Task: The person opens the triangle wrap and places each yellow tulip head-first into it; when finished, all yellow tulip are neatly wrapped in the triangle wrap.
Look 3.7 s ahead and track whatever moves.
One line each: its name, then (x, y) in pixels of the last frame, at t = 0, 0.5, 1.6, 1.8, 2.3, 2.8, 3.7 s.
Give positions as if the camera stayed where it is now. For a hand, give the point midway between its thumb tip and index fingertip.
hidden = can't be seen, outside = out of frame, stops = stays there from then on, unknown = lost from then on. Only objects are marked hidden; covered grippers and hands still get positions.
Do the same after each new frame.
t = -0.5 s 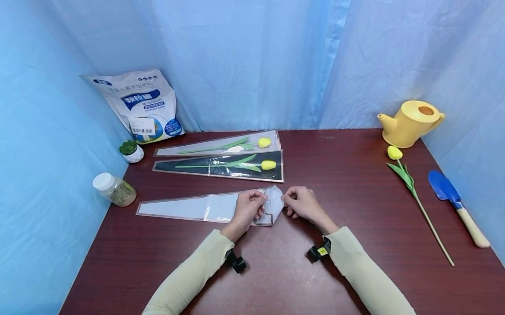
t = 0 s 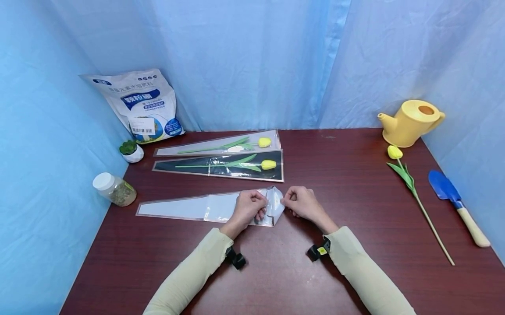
right hand: (287, 201) (288, 201) (335, 177) (349, 178) (383, 181) (411, 184) (424, 207)

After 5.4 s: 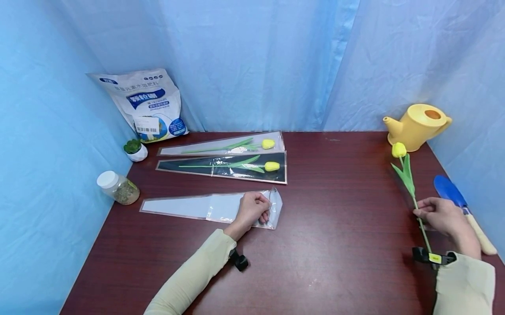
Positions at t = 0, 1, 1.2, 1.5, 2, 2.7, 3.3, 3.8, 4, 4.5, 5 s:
yellow tulip with green stem: (414, 199) (398, 193) (394, 191) (389, 191) (382, 188) (371, 184) (367, 184) (368, 186) (367, 187) (361, 187) (346, 183)
right hand: (417, 209) (399, 201) (395, 199) (388, 199) (380, 195) (368, 189) (358, 189) (358, 189) (356, 189) (350, 189) (335, 185)

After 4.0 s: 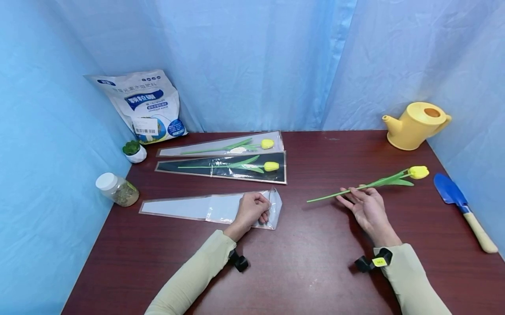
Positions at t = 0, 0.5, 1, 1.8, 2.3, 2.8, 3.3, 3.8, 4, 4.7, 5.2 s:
yellow tulip with green stem: (367, 186) (361, 186) (346, 182) (340, 178) (339, 180) (343, 180) (333, 182) (330, 183) (328, 182) (321, 181) (314, 186)
left hand: (273, 205) (273, 205) (274, 205) (274, 202) (279, 197) stops
right hand: (356, 189) (349, 188) (335, 185) (326, 183) (324, 183) (326, 183) (319, 185) (318, 183) (320, 180) (322, 178) (319, 182)

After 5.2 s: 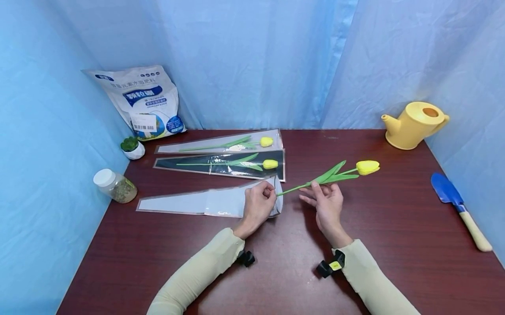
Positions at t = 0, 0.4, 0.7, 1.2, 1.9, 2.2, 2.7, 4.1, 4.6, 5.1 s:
yellow tulip with green stem: (312, 184) (303, 187) (303, 187) (296, 190) (287, 192) (281, 194) (279, 193) (267, 198) (261, 201) (261, 200)
left hand: (278, 191) (277, 191) (276, 191) (277, 191) (277, 190) (279, 190) (278, 189) (280, 189) (286, 188) (290, 187)
right hand: (318, 180) (308, 183) (314, 180) (310, 184) (307, 185) (305, 187) (309, 185) (302, 189) (296, 192) (296, 192)

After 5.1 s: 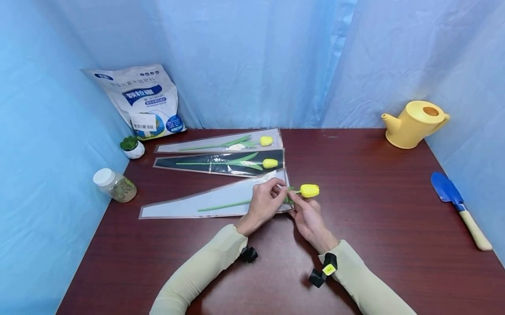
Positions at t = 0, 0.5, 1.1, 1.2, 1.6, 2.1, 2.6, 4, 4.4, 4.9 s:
yellow tulip with green stem: (260, 199) (263, 199) (266, 197) (266, 197) (267, 196) (266, 196) (260, 194) (245, 196) (240, 197) (235, 198)
left hand: (289, 186) (277, 178) (262, 184) (261, 187) (262, 192) (258, 189) stops
right hand: (296, 191) (299, 190) (302, 189) (303, 188) (304, 187) (305, 183) (311, 179) (304, 186) (301, 186) (298, 187)

